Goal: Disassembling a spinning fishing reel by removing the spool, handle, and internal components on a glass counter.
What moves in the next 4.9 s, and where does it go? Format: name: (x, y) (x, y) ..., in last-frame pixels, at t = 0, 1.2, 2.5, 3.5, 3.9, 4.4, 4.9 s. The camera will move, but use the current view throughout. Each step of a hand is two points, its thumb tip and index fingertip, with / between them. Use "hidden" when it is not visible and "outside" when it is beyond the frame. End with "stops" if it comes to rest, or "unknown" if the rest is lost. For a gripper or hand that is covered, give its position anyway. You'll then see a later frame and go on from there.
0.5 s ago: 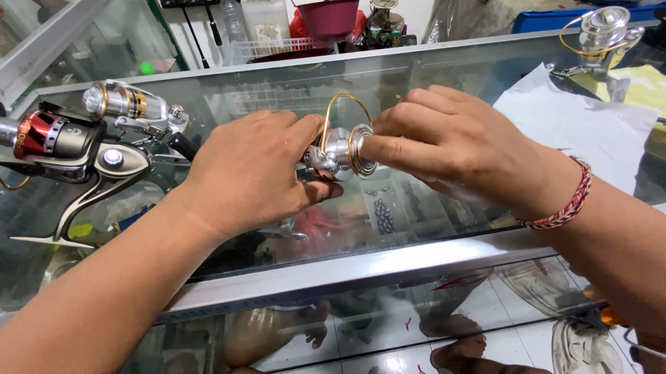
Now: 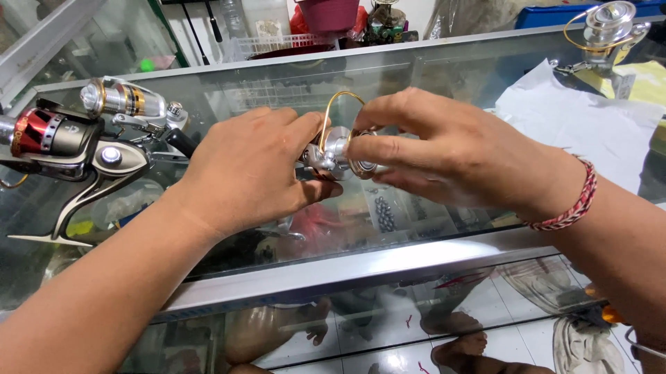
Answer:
small white tissue wad: hidden hidden hidden hidden hidden (463, 143) (364, 159)
right hand: (378, 183)/(354, 152) (378, 163)/(409, 143) (374, 155)/(389, 144) (364, 193)/(374, 144) (366, 191)/(369, 141) (461, 163)/(448, 134) (385, 159)/(375, 151)

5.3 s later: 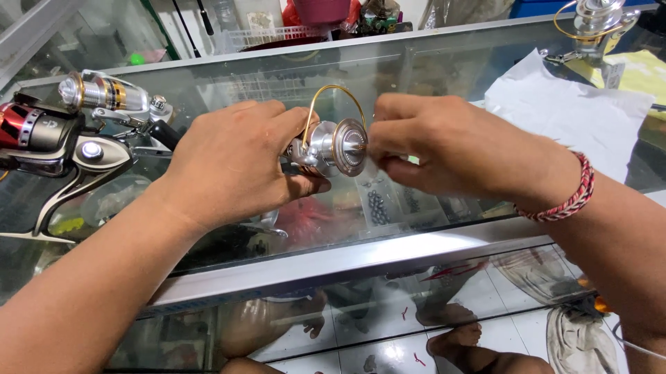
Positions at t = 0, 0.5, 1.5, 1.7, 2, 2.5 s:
silver spinning reel with gold bail: (328, 145) (329, 145) (322, 139) (322, 141) (336, 103) (412, 81)
small white tissue wad: (350, 149) (356, 146) (390, 168) (398, 172) (409, 179) (409, 179)
left hand: (320, 182)/(309, 129) (321, 180)/(307, 131) (322, 170)/(292, 128) (323, 163)/(302, 117) (356, 138)/(318, 83) (429, 156)/(400, 74)
right hand: (387, 158)/(385, 159) (360, 152)/(379, 153) (351, 176)/(331, 124) (346, 166)/(332, 135) (393, 162)/(403, 109) (433, 230)/(489, 244)

